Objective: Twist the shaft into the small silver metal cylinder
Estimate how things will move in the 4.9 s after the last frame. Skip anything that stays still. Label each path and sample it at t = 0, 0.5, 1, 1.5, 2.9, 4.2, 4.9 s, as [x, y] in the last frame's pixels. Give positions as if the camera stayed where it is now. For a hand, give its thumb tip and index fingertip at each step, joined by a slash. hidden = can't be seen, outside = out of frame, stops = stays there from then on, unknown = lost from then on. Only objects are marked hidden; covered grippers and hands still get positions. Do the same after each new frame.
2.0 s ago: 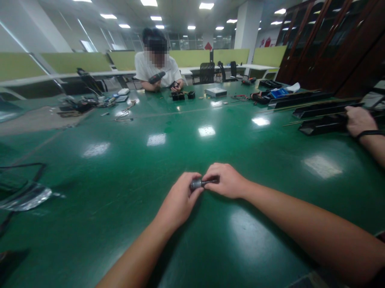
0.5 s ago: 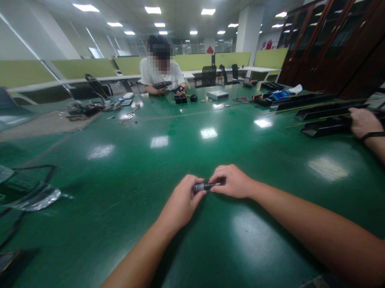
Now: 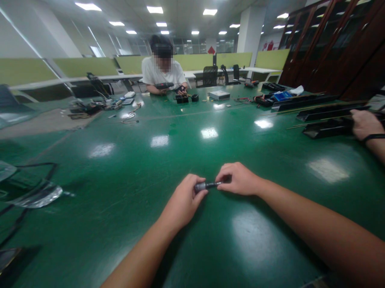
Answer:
small dark metal ring: [217, 184] [227, 178] [224, 183] [212, 184] [209, 183] [209, 185] [216, 185]
right hand: [219, 188]/[217, 185] [228, 183]/[226, 180] [224, 187]/[222, 183] [214, 187]/[210, 184] [212, 187]/[206, 184] [212, 189]/[210, 186] [218, 188]/[216, 186]

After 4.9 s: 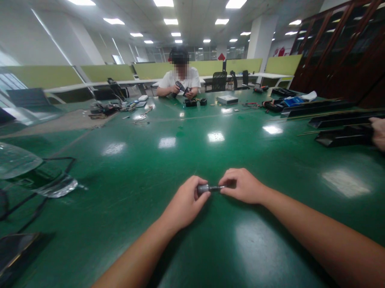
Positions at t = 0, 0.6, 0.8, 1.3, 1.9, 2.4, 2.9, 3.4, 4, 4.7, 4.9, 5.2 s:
small dark metal ring: [220, 188] [228, 186] [230, 183] [211, 189] [213, 188] [215, 189] [216, 188] [216, 189] [221, 188] [230, 182] [230, 184] [222, 185]
right hand: [223, 191]/[220, 189] [230, 188]/[227, 187] [234, 186]/[231, 184] [212, 192]/[210, 190] [216, 192]/[211, 190] [217, 192]/[213, 190] [220, 192]/[215, 190] [219, 192]/[217, 189] [223, 191]/[221, 189] [232, 186]/[230, 183] [233, 186]/[230, 184] [223, 190]/[221, 188]

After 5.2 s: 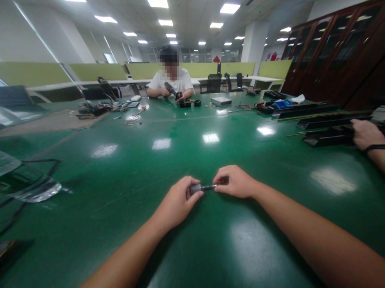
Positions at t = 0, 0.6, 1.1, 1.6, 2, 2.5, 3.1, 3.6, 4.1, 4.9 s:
small dark metal ring: [214, 186] [204, 188] [206, 189] [207, 189] [209, 189] [214, 188] [223, 185] [220, 186] [204, 188] [206, 188]
right hand: [215, 190]/[213, 188] [207, 192]/[204, 190] [209, 192]/[206, 190] [211, 192]/[207, 190] [213, 193]/[210, 190] [217, 192]/[215, 190] [226, 188]/[224, 185] [221, 190]/[220, 187] [205, 192]/[203, 190] [210, 192]/[206, 190]

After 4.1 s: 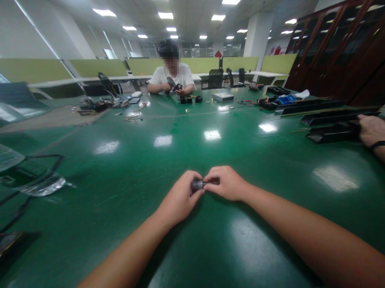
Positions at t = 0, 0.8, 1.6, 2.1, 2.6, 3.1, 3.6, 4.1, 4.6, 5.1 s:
small dark metal ring: [204, 184] [206, 184] [213, 184] [215, 183] [220, 182] [219, 183] [204, 184] [206, 183] [208, 185] [210, 185]
right hand: [206, 188]/[203, 186] [210, 187]/[206, 186] [214, 188]/[213, 186] [218, 187]/[215, 185] [222, 186]/[220, 183] [221, 186]/[220, 184] [206, 188]/[204, 187] [208, 187]/[205, 186] [211, 188]/[208, 187] [213, 188]/[211, 186]

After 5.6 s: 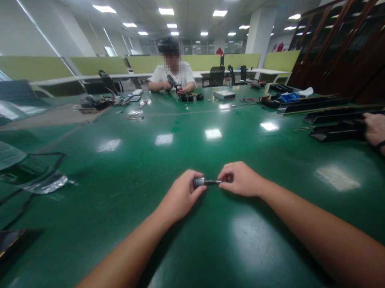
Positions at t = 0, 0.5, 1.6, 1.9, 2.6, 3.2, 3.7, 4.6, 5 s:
small dark metal ring: [218, 182] [220, 182] [216, 182] [206, 181] [207, 183] [211, 184] [213, 184] [223, 181] [222, 181]
right hand: [221, 186]/[219, 184] [224, 186]/[221, 184] [218, 186]/[216, 183] [208, 185]/[205, 182] [211, 186]/[207, 184] [214, 186]/[210, 184] [217, 187]/[213, 184] [227, 185]/[223, 182] [227, 185]/[223, 182]

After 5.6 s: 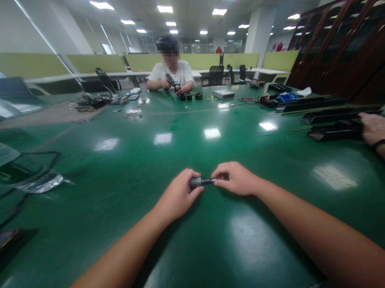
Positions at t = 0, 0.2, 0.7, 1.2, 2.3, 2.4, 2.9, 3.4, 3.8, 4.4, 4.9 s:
small dark metal ring: [212, 181] [210, 179] [205, 180] [206, 181] [219, 182] [222, 178] [222, 182] [222, 182] [223, 181] [216, 179] [206, 183]
right hand: [216, 183]/[212, 182] [212, 184]/[209, 182] [207, 184]/[204, 182] [208, 185]/[206, 183] [221, 185]/[220, 183] [223, 184]/[222, 181] [224, 186]/[223, 183] [225, 186]/[223, 183] [225, 186]/[223, 183] [217, 184]/[213, 179] [208, 185]/[205, 183]

